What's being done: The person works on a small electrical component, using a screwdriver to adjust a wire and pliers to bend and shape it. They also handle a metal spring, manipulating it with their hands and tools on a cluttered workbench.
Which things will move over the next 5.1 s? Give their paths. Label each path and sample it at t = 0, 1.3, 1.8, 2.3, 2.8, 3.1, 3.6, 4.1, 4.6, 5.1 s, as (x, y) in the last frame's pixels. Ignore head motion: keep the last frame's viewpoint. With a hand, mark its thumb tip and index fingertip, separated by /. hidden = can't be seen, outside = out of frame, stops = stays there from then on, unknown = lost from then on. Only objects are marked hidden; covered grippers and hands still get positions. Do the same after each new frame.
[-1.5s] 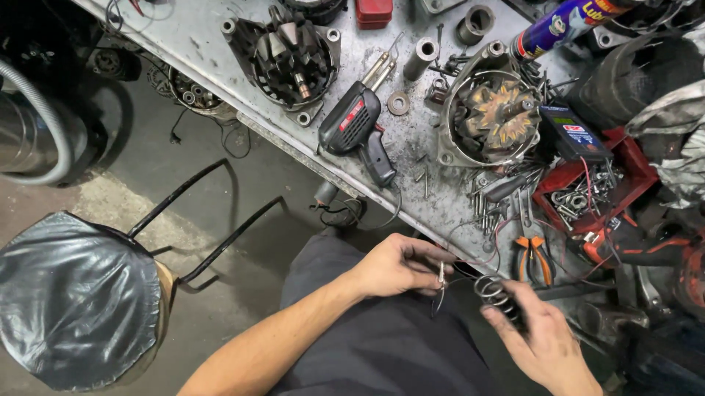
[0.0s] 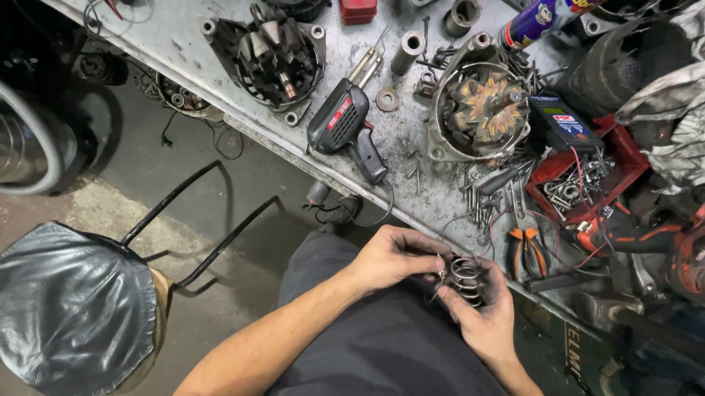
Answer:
metal coil spring: (468, 279) (483, 281) (485, 281) (477, 295) (515, 266) (515, 261) (527, 261) (520, 259) (541, 248) (515, 273)
alligator clip on black wire: (441, 267) (448, 260) (450, 268) (419, 209) (426, 241) (431, 263) hidden hidden hidden hidden
left hand: (438, 266)/(447, 253) (440, 273)/(450, 238) (439, 256)/(441, 241) (406, 202)/(389, 208) (464, 268)/(472, 272) (465, 274)/(470, 272) (458, 265)/(462, 265) (455, 268)/(460, 269) (455, 261)/(461, 264) (450, 260)/(454, 270)
right hand: (445, 294)/(467, 265) (459, 292)/(476, 264) (461, 295)/(482, 263) (450, 302)/(475, 272) (482, 270)/(509, 250) (484, 274)/(515, 242) (494, 278)/(520, 236) (491, 278)/(505, 239) (507, 251)/(526, 228) (491, 270)/(498, 258)

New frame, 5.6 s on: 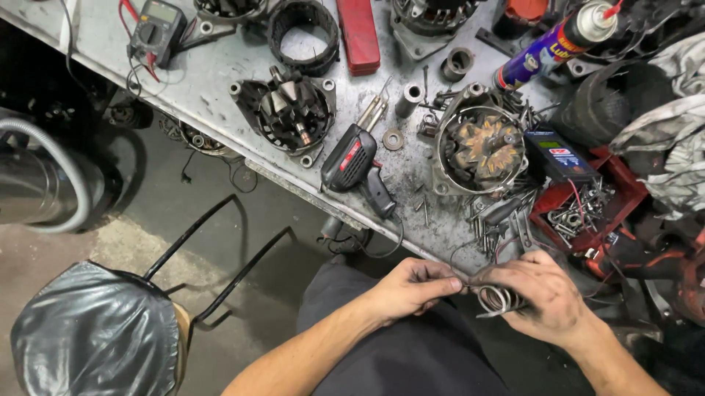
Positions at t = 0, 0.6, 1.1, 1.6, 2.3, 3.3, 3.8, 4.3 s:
metal coil spring: (499, 299) (511, 269) (520, 281) (500, 286) (511, 286) (505, 289) (502, 278) (512, 280)
alligator clip on black wire: hidden hidden (430, 241) (434, 253) (437, 265) hidden hidden (435, 254)
left hand: (455, 284)/(458, 292) (455, 261)/(456, 272) (427, 248)/(426, 221) (425, 239)/(418, 227) (459, 276)/(463, 267) (454, 269)/(454, 268) (437, 230)/(430, 227) (434, 240)/(441, 219)
right hand: (496, 304)/(484, 276) (469, 271)/(494, 259) (503, 273)/(505, 258) (460, 286)/(469, 278) (472, 285)/(487, 278) (463, 284)/(483, 281) (465, 277)/(474, 274) (473, 277)/(485, 274)

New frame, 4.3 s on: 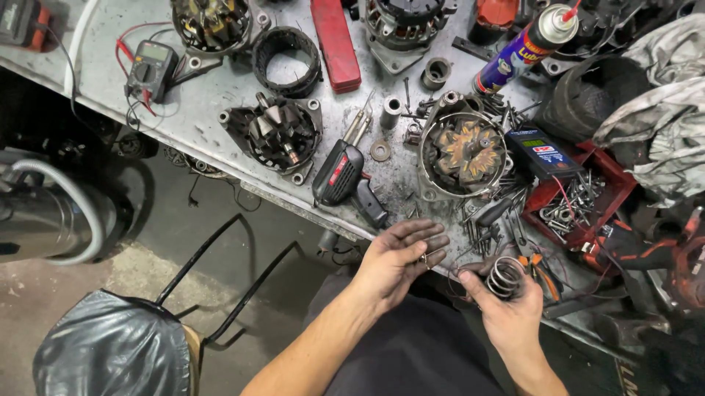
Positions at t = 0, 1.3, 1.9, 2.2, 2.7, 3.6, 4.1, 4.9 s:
metal coil spring: (504, 278) (508, 288) (499, 289) (500, 290) (494, 296) (496, 305) (512, 305) (515, 295)
left hand: (423, 246)/(429, 223) (427, 247)/(423, 235) (449, 268)/(452, 267) (445, 264)/(452, 266) (438, 277)/(435, 292) (428, 278)/(430, 273) (443, 267)/(442, 264) (453, 260)/(466, 248)
right hand: (466, 278)/(477, 275) (465, 290)/(485, 287) (453, 294)/(474, 286) (457, 290)/(478, 282) (458, 294)/(470, 285) (463, 297)/(479, 295) (477, 299)/(493, 296) (479, 291)/(493, 289)

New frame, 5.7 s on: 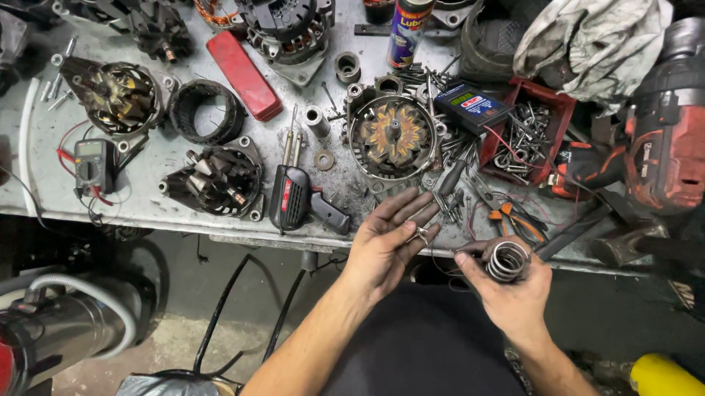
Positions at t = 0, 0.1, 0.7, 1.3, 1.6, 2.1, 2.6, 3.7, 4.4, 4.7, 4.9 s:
metal coil spring: (506, 262) (505, 263) (506, 271) (505, 275) (505, 277) (502, 277) (495, 281) (491, 270) (481, 258) (493, 264) (493, 257)
alligator clip on black wire: (422, 234) (425, 236) (430, 241) (430, 245) (430, 246) (431, 248) (431, 250) (435, 244) stops
left hand: (411, 224)/(414, 191) (413, 226)/(418, 191) (418, 231)/(426, 195) (417, 236)/(426, 199) (417, 238)/(426, 201) (417, 239)/(426, 203) (419, 239)/(427, 207) (435, 245)/(431, 211) (429, 236)/(435, 222) stops
right hand: (464, 260)/(485, 264) (463, 262)/(486, 264) (459, 268)/(485, 267) (459, 271)/(483, 268) (458, 272)/(483, 271) (457, 272)/(480, 271) (454, 273)/(477, 272) (449, 265)/(473, 265) (444, 267)/(466, 247) (484, 279)/(492, 242) (492, 276)/(486, 237)

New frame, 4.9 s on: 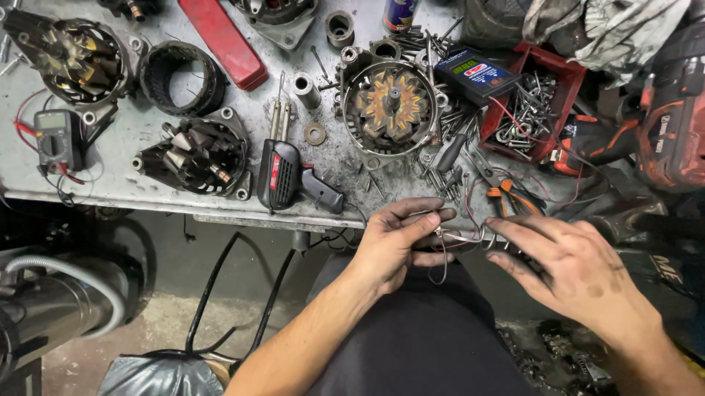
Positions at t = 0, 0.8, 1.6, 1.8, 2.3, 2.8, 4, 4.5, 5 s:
metal coil spring: (501, 243) (495, 237) (493, 240) (507, 226) (497, 192) (489, 164) stops
alligator clip on black wire: (438, 231) (443, 235) (440, 239) (433, 230) (424, 216) (439, 218) (409, 223) (404, 218) (393, 220)
alligator clip on red wire: (460, 234) (461, 232) (457, 239) (458, 232) hidden hidden (450, 201) (439, 204) (427, 207)
left hand: (432, 218)/(440, 202) (439, 224)/(445, 210) (436, 226)/(442, 213) (430, 223)/(435, 204) (427, 212)/(424, 196) (443, 213)/(436, 189) (439, 223)/(440, 220) (427, 221)/(428, 215) (416, 221)/(415, 219)
right hand: (499, 262)/(493, 222) (496, 251)/(487, 220) (493, 259)/(480, 224) (502, 246)/(495, 211) (473, 166)/(484, 141) (466, 200)/(469, 189) (460, 192)/(457, 195) (453, 203)/(449, 199) (440, 202)/(436, 200)

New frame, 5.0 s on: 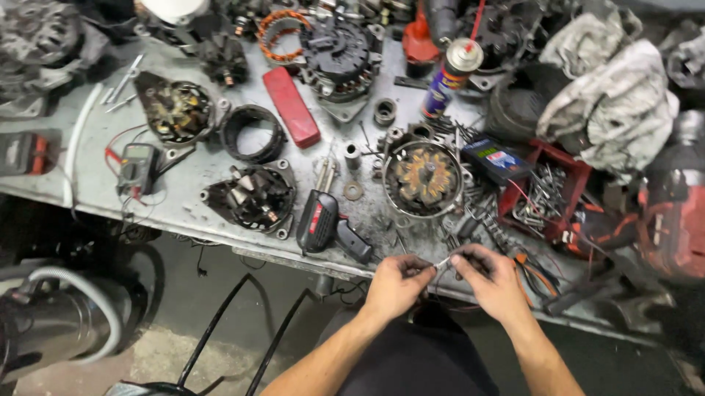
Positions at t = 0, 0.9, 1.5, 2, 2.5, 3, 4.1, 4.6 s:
alligator clip on black wire: (412, 271) hidden hidden (404, 281) (403, 279) (403, 278) (423, 293) (397, 275)
alligator clip on red wire: (443, 263) (433, 267) (432, 265) (428, 268) (424, 270) (427, 271) (440, 290) (421, 280)
left hand: (433, 273)/(431, 273) (417, 273)/(423, 268) (423, 276)/(425, 268) (420, 277)/(421, 261) (418, 276)/(422, 263) (422, 280)/(409, 272) (433, 302)/(421, 293) (426, 297)/(400, 282)
right hand: (455, 260)/(451, 258) (442, 259)/(444, 255) (441, 263)/(444, 255) (444, 266)/(446, 257) (434, 272)/(438, 263) (428, 282)/(428, 261) (445, 295)/(448, 295) (443, 296)/(439, 290)

